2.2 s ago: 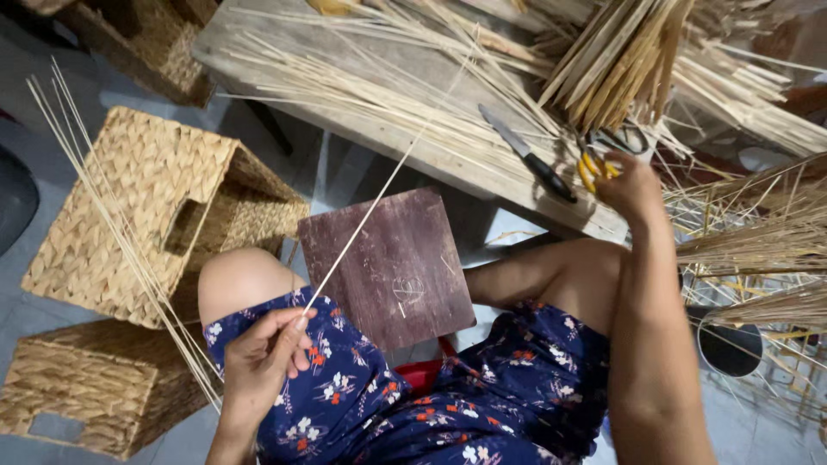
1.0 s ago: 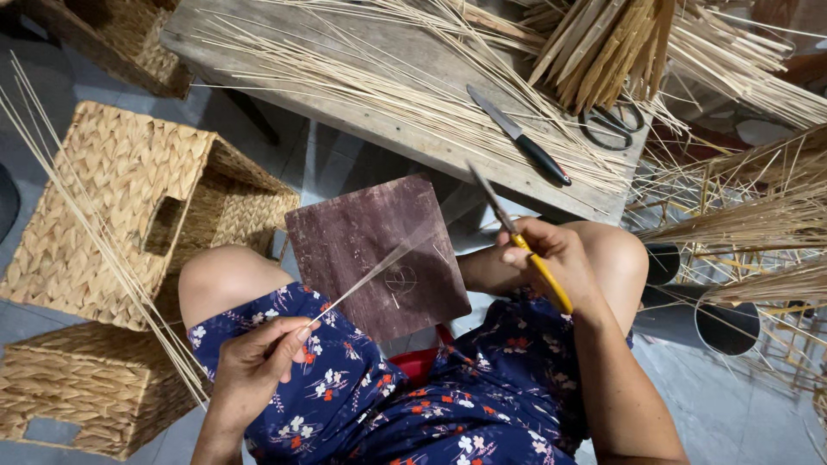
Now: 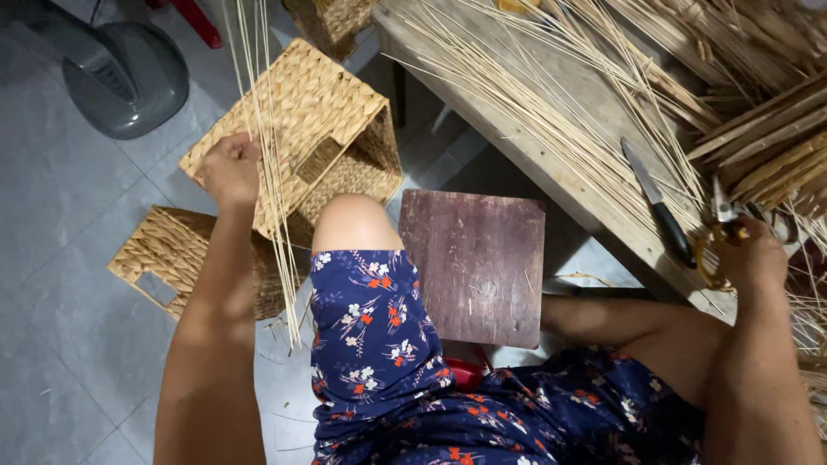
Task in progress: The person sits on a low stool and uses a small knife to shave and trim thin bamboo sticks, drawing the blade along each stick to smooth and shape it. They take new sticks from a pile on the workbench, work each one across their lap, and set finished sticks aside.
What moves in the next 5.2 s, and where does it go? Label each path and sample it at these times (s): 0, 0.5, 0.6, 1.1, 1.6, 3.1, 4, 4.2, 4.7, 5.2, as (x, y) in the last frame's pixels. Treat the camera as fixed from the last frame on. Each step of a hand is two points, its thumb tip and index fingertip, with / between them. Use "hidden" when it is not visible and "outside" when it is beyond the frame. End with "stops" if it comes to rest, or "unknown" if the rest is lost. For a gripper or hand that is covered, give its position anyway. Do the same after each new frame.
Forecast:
yellow-handled scissors: (720, 232) outside stops
black-handled knife: (656, 203) (662, 210) (665, 208) (709, 207) (718, 215) (669, 206) (690, 190) (718, 180) (778, 160) (820, 173)
thin bamboo stick: hidden hidden hidden hidden hidden hidden hidden hidden (741, 108) (768, 98)
left hand: (256, 140)/(247, 134) (267, 153)/(256, 130) (296, 141)/(292, 117) (509, 201)/(518, 192) (505, 220)/(512, 211) (514, 220)/(519, 213) (516, 208)/(521, 202) stops
right hand: (704, 230)/(737, 206) (654, 233)/(674, 220) (652, 235)/(673, 219) (678, 226)/(689, 217) (686, 236)/(721, 228) (644, 210)/(645, 196) (657, 195)/(663, 191) (684, 190)/(689, 189) (733, 177)/(731, 173) (776, 173)/(776, 173)

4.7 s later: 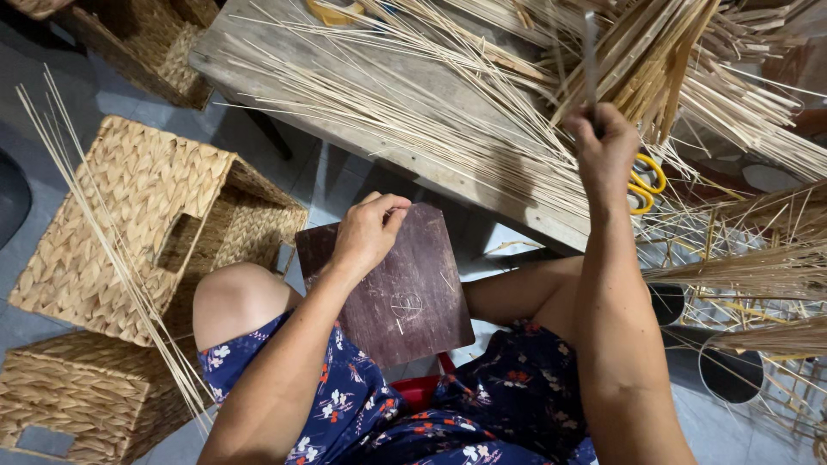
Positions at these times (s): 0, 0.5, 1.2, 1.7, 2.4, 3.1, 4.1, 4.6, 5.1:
black-handled knife: (592, 103) (623, 108) (524, 124) (531, 122) (509, 104) (521, 320) (540, 305) (618, 296) (426, 346)
thin bamboo stick: (561, 58) (576, 45) (459, 135) (446, 119) (321, 169) (441, 192) (391, 328) (283, 254) (402, 325)
left hand: (404, 212)/(406, 204) (405, 212)/(407, 204) (462, 140)/(464, 123) (446, 99)/(454, 88) (320, 177)/(332, 155) (368, 302)/(383, 299) (283, 386)/(293, 384) (202, 396)/(216, 384) (364, 358)/(377, 357)
right hand: (577, 120)/(574, 117) (605, 107)/(605, 108) (503, 119)/(506, 112) (512, 115)/(512, 107) (501, 109)/(503, 109) (511, 288)/(493, 266) (540, 301)/(534, 273) (638, 263)/(628, 239) (424, 345)/(407, 312)

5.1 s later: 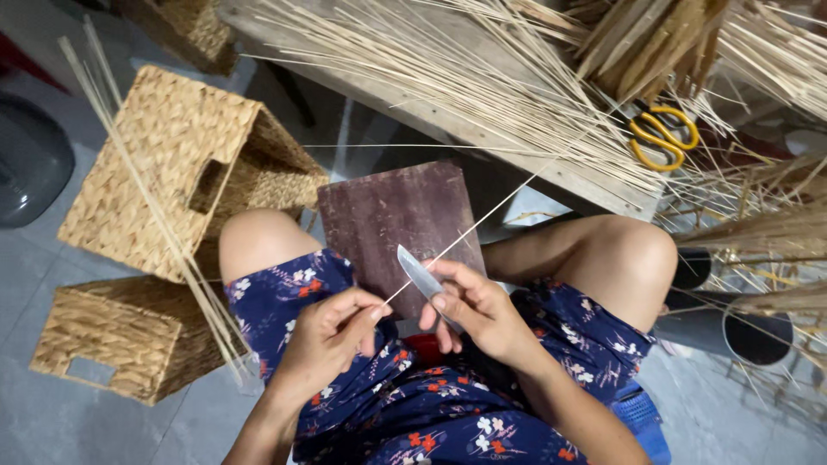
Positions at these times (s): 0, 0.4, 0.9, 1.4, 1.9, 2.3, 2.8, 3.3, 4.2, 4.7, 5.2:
black-handled knife: (439, 300) (503, 270) (611, 243) (442, 302) (543, 254) (623, 257) (440, 326) (498, 284) (486, 277) (592, 259) (470, 285)
thin bamboo stick: (416, 279) (400, 290) (328, 276) (445, 244) (405, 282) (141, 282) (296, 217) (403, 246) (411, 289) (393, 288) (411, 297)
left hand: (378, 308)/(391, 309) (331, 340)/(343, 342) (250, 344)/(268, 347) (377, 302)/(384, 306) (309, 342)/(327, 334) (151, 306)/(162, 305) (331, 222)/(330, 214) (419, 290)/(419, 272) (377, 317)/(381, 316) (333, 334)/(340, 332) (387, 320)/(389, 320)
right hand: (437, 298)/(422, 268) (498, 252)/(488, 225) (623, 213)/(623, 194) (443, 301)/(428, 258) (543, 234)/(536, 214) (637, 223)/(636, 197) (440, 328)/(419, 284) (492, 264)/(482, 235) (482, 262)/(469, 242) (597, 219)/(592, 201) (464, 275)/(450, 252)

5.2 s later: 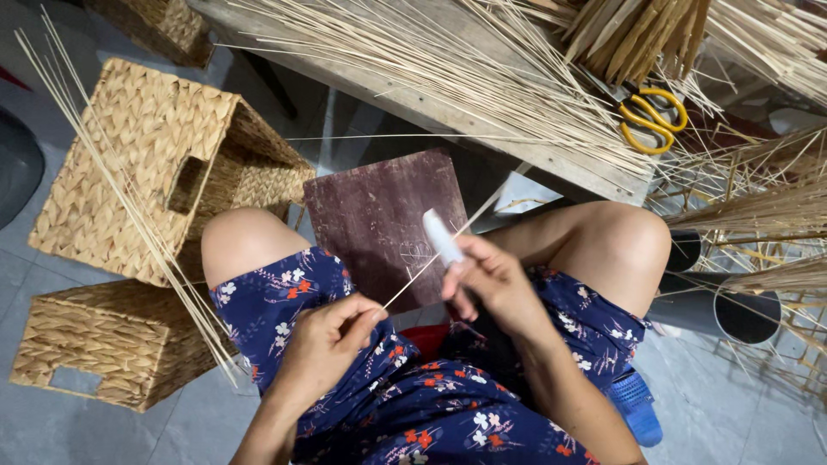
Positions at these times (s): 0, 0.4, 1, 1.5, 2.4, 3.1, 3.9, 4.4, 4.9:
black-handled knife: (463, 275) (560, 240) (543, 240) (523, 249) (478, 264) (488, 261) (493, 276) (569, 259) (587, 261)
thin bamboo stick: (403, 289) (335, 293) (119, 198) hidden hidden hidden hidden hidden hidden
thin bamboo stick: (439, 134) (439, 134) (439, 134) (439, 134) (439, 134) (412, 178) (463, 255) (410, 266) (358, 285)
left hand: (379, 314)/(381, 314) (309, 324)/(315, 325) (108, 177)/(103, 176) (188, 140)/(174, 130) (411, 171)/(412, 136) (412, 192)/(422, 179) (441, 274)/(449, 267) (305, 325)/(313, 304) (239, 358)/(250, 329)
right hand: (456, 265)/(441, 242) (564, 207)/(557, 192) (542, 206)/(535, 191) (522, 220)/(511, 211) (469, 237)/(458, 231) (482, 239)/(469, 230) (488, 262)/(477, 234) (575, 229)/(567, 208) (597, 230)/(591, 205)

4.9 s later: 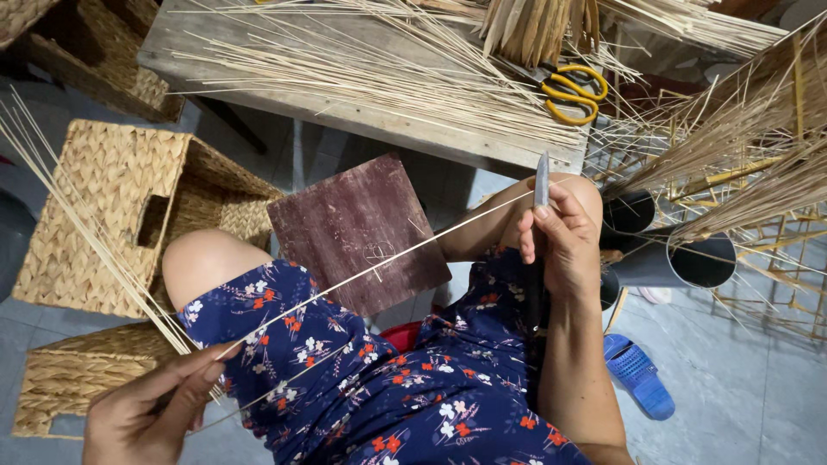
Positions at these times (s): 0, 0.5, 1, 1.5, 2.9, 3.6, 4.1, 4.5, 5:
black-handled knife: (539, 239) (519, 250) (459, 265) (576, 235) (560, 248) (453, 276) (595, 235) (458, 287) (520, 251)
thin bamboo stick: (323, 294) (317, 282) (376, 285) (345, 269) (347, 272) (383, 282) (320, 266) (394, 269) (372, 270)
left hand: (214, 379)/(222, 350) (284, 333)/(288, 309) (351, 311)/(361, 298) (262, 328)/(278, 313) (268, 330)/(281, 312) (361, 305)/(373, 295) (283, 307)/(298, 297) (387, 279)/(397, 274) (343, 295)/(356, 286)
right hand: (541, 208)/(534, 186) (518, 231)/(509, 195) (455, 257)/(441, 232) (579, 207)/(579, 182) (560, 214)/(558, 188) (451, 269)/(437, 241) (601, 201)/(604, 175) (452, 281)/(436, 245) (516, 226)/(509, 205)

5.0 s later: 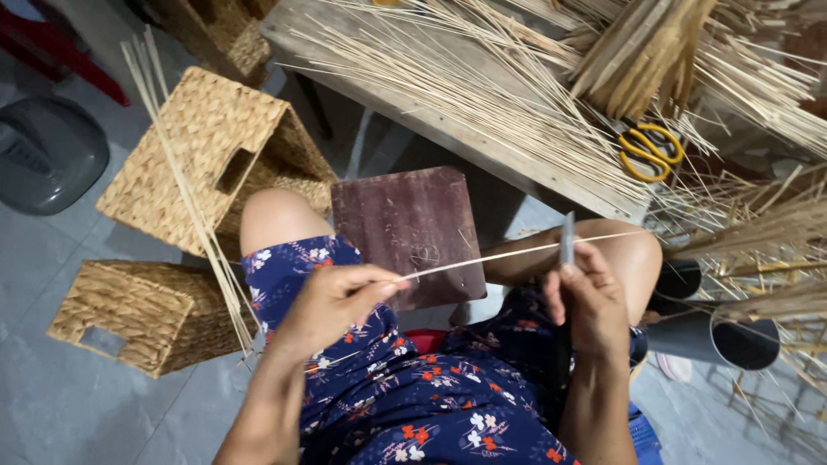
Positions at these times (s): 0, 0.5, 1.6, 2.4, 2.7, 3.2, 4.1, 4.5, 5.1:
black-handled knife: (566, 291) (616, 293) (625, 295) (465, 317) (481, 295) (482, 296) (603, 279) (563, 285) (526, 289)
thin bamboo stick: (426, 271) (375, 255) (291, 258) (280, 206) (424, 251) (425, 274) (391, 282) (413, 280) (409, 277)
left hand: (391, 288)/(404, 283) (361, 272)/(375, 264) (306, 250)/(323, 241) (380, 226)/(384, 214) (442, 271)/(452, 253) (421, 281)/(433, 260) (323, 305)/(339, 296) (379, 299)/(387, 280) (389, 292)/(400, 290)
right hand: (568, 266)/(565, 243) (630, 262)/(631, 237) (646, 256)/(650, 234) (459, 311)/(445, 259) (476, 276)/(467, 242) (475, 278)/(468, 242) (613, 245)/(608, 222) (568, 258)/(564, 231) (531, 288)/(525, 247)

